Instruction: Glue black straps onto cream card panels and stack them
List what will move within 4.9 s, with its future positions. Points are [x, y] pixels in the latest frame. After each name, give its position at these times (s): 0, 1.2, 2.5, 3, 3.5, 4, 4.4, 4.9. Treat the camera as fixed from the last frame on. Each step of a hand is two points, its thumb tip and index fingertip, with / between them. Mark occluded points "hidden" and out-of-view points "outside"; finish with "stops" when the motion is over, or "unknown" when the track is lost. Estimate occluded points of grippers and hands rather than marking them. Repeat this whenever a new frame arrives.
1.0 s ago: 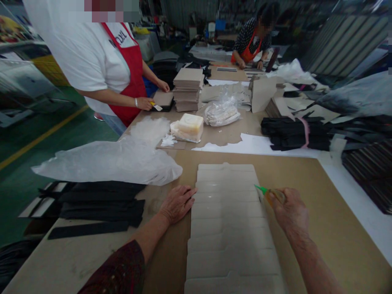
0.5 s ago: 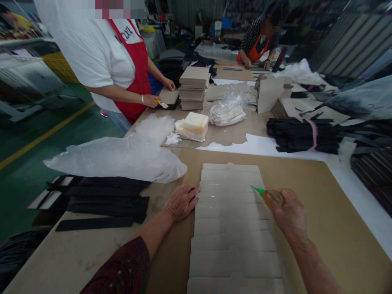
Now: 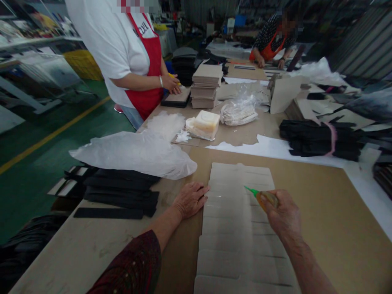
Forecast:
glue bottle with green nozzle: [265, 199] [233, 184] [240, 182] [255, 184] [259, 184] [271, 186] [287, 188] [274, 187]
right hand: [263, 195]/[266, 197] [232, 180]/[235, 181] [237, 178]/[241, 181] [252, 180]/[255, 182] [256, 180]/[260, 183] [268, 180]/[271, 185] [285, 183]/[289, 187] [270, 181]/[275, 186]

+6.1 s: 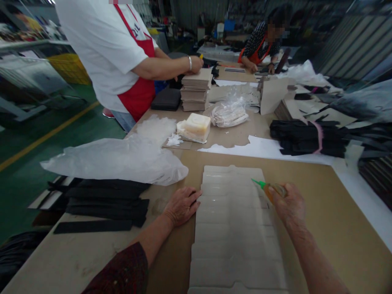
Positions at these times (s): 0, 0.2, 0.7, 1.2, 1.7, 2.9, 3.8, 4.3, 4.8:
glue bottle with green nozzle: [273, 191] [255, 188] [257, 187] [277, 182] [266, 179] [219, 173] [238, 172] [263, 174] [279, 178]
right hand: [271, 187]/[276, 190] [252, 185]/[256, 187] [256, 182]/[260, 183] [275, 177]/[281, 180] [264, 175]/[268, 177] [217, 170]/[220, 172] [234, 169]/[238, 170] [260, 171]/[265, 172] [276, 173]/[281, 174]

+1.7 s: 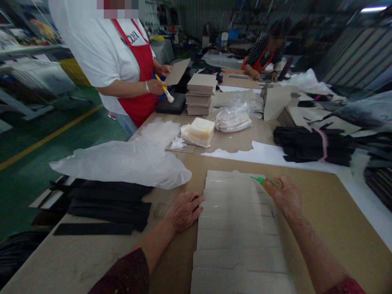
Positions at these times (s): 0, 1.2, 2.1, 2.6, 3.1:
glue bottle with green nozzle: [271, 185] [223, 178] [242, 178] [268, 181] [284, 185]
right hand: [268, 181]/[273, 184] [221, 175]/[224, 177] [238, 174]/[242, 176] [264, 177]/[269, 179] [280, 180]/[285, 181]

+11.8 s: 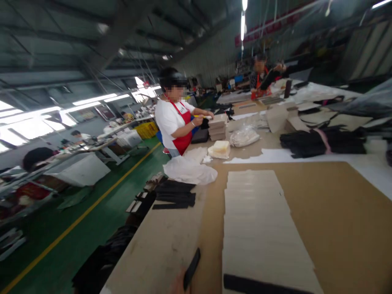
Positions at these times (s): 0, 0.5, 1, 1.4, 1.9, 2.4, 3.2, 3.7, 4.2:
cream card panel with black strap: [271, 285] [271, 285] [271, 285] outside outside outside stops
bunch of black straps: hidden hidden [184, 281] outside outside outside outside outside outside

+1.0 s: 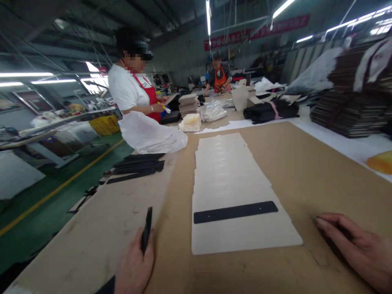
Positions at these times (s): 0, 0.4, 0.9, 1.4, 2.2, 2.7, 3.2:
cream card panel with black strap: [244, 225] [241, 223] [245, 239] [253, 254] stops
bunch of black straps: [145, 235] [162, 263] outside outside outside outside outside
left hand: [147, 232]/[149, 230] [170, 264]/[182, 232] outside/[196, 259] outside unknown
right hand: [318, 222]/[318, 222] [295, 241]/[288, 223] [306, 277]/[293, 252] unknown

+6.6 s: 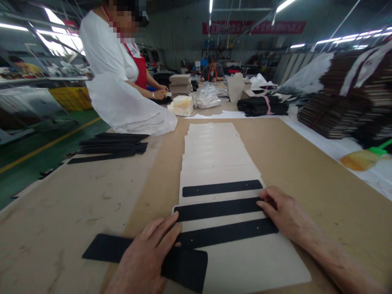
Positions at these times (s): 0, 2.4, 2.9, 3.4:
cream card panel with black strap: [222, 189] [222, 189] [229, 208] outside
bunch of black straps: [147, 257] [143, 253] [148, 267] outside
left hand: [158, 256]/[182, 228] [168, 247]/[181, 226] [174, 271]/[186, 237] unknown

